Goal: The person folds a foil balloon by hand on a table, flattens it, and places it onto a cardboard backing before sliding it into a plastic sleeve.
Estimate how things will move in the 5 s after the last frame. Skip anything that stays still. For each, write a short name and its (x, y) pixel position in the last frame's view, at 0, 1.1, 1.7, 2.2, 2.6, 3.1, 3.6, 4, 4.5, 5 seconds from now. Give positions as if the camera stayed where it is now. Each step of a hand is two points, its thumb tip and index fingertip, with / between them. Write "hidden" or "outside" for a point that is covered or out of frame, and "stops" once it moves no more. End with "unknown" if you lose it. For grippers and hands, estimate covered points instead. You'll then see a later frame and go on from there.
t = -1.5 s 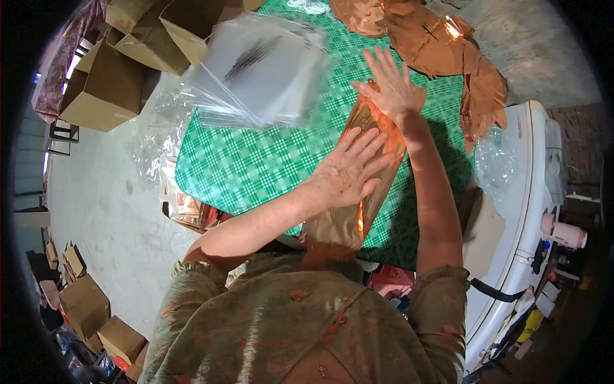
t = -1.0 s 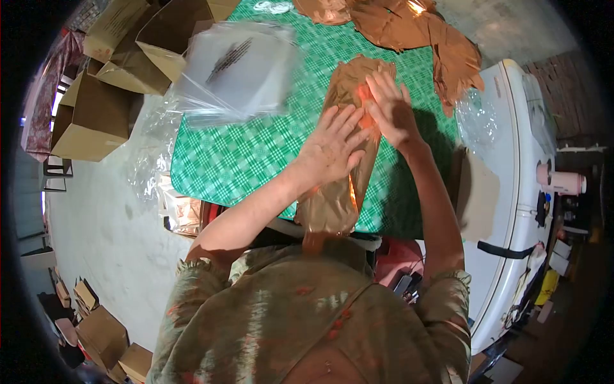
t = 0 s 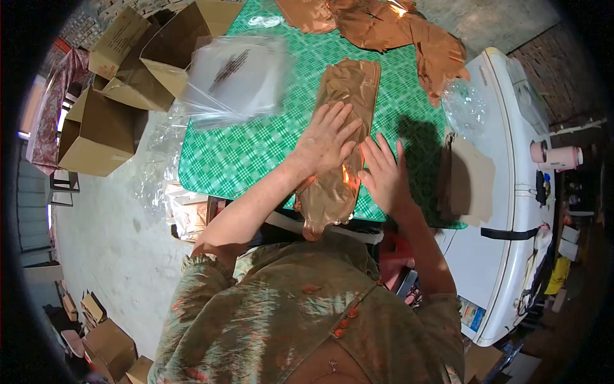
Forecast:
right hand: (360, 174)/(365, 147) (347, 216)/(343, 205) (371, 177)/(369, 160) (372, 99)/(376, 96) (376, 85)/(378, 82) (378, 73)/(379, 69) (361, 192)/(361, 171) (345, 217)/(341, 207) (345, 205)/(346, 192) (364, 154)/(357, 144)

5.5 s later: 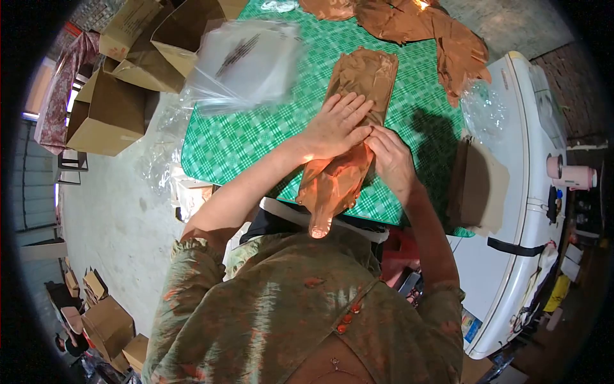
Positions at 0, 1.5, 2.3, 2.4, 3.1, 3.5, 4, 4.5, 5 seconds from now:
rose-gold foil balloon: (350, 139) (344, 161) (344, 162) (344, 162) (346, 156) (348, 156) (358, 101) (355, 105) (352, 105)
left hand: (365, 132)/(368, 101) (335, 146)/(353, 127) (331, 145)/(351, 125) (324, 148)/(348, 130) (311, 181)/(335, 145) (313, 163)/(333, 145) (321, 145)/(332, 115) (321, 125)/(318, 96) (321, 133)/(312, 133)
right hand: (374, 147)/(369, 139) (360, 178)/(352, 160) (361, 175)/(351, 158) (361, 175)/(351, 158) (357, 181)/(354, 154) (360, 176)/(357, 152) (370, 120)/(365, 129) (365, 121)/(362, 127) (362, 123)/(363, 130)

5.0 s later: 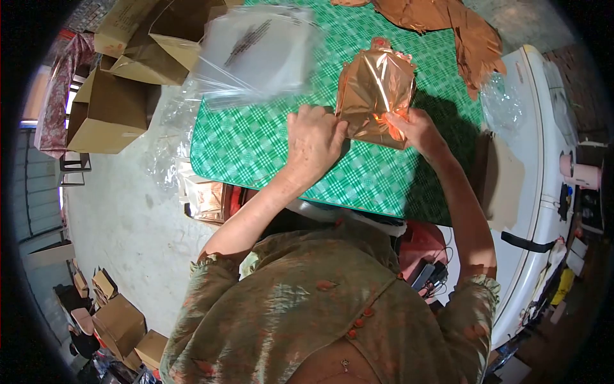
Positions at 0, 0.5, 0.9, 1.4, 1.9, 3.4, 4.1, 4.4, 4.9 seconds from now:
left hand: (345, 127)/(335, 126) (341, 115)/(333, 121) (341, 115)/(332, 121) (342, 111)/(331, 117) (342, 109)/(332, 113) (389, 156)/(396, 118) (390, 159)/(397, 121) stops
right hand: (386, 116)/(386, 122) (385, 112)/(383, 118) (401, 131)/(406, 129) (395, 141)/(401, 144) (395, 135)/(401, 138) (394, 131)/(401, 136) (398, 69)/(403, 82) (401, 71)/(406, 75) (391, 84)/(395, 71)

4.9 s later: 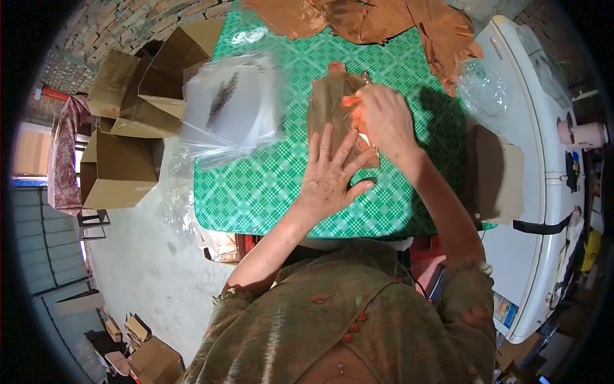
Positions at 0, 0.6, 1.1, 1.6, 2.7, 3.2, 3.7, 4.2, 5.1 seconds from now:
rose-gold foil balloon: (343, 120) (342, 120) (340, 121) (339, 121) (364, 155) (360, 167) (359, 167) (358, 165) (366, 164)
left hand: (372, 185)/(370, 149) (372, 182)/(372, 149) (374, 185)/(371, 148) (373, 187)/(371, 149) (379, 225)/(382, 189) (346, 210)/(330, 171) (324, 189)/(328, 168) (332, 178)/(326, 165) (341, 154)/(329, 156)
right hand: (356, 111)/(359, 96) (351, 111)/(351, 82) (326, 121)/(309, 97) (351, 96)/(359, 76) (380, 136)/(386, 117) (382, 156)/(399, 117) (351, 200)/(356, 160) (350, 202)/(352, 165) (363, 197)/(376, 160)

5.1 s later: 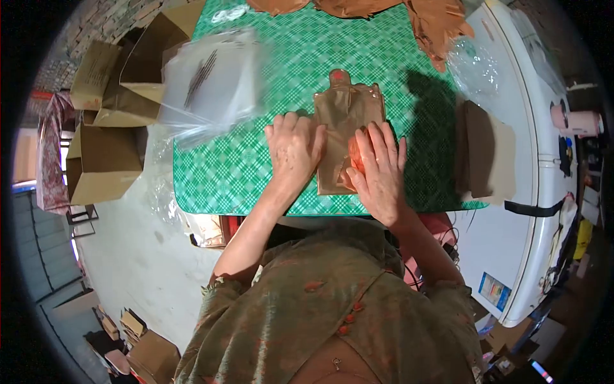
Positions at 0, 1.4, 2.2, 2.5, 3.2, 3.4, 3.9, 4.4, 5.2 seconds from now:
rose-gold foil balloon: (350, 137) (358, 128) (360, 129) (360, 127) (358, 132) (357, 132) (359, 120) (338, 180) (335, 186)
left hand: (323, 128)/(311, 129) (370, 159)/(380, 125) (373, 163)/(380, 131) (372, 164)/(379, 132) (374, 164)/(377, 130) (373, 162)/(376, 122) (345, 130)/(310, 79) (300, 187)/(320, 170) (336, 151)/(348, 125)
right hand: (347, 172)/(360, 132) (356, 194)/(385, 150) (367, 209)/(390, 170) (368, 164)/(385, 129) (371, 107)/(386, 97) (369, 103)/(384, 92) (373, 84)/(376, 76) (383, 192)/(379, 191) (368, 201)/(362, 176)

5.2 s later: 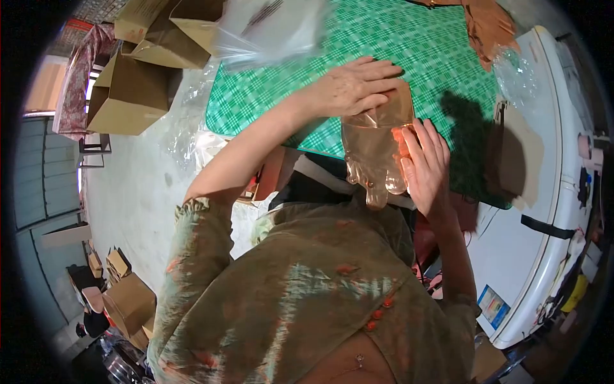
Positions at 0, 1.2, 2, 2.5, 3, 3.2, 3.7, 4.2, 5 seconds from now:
left hand: (386, 101)/(402, 81) (385, 116)/(402, 92) stops

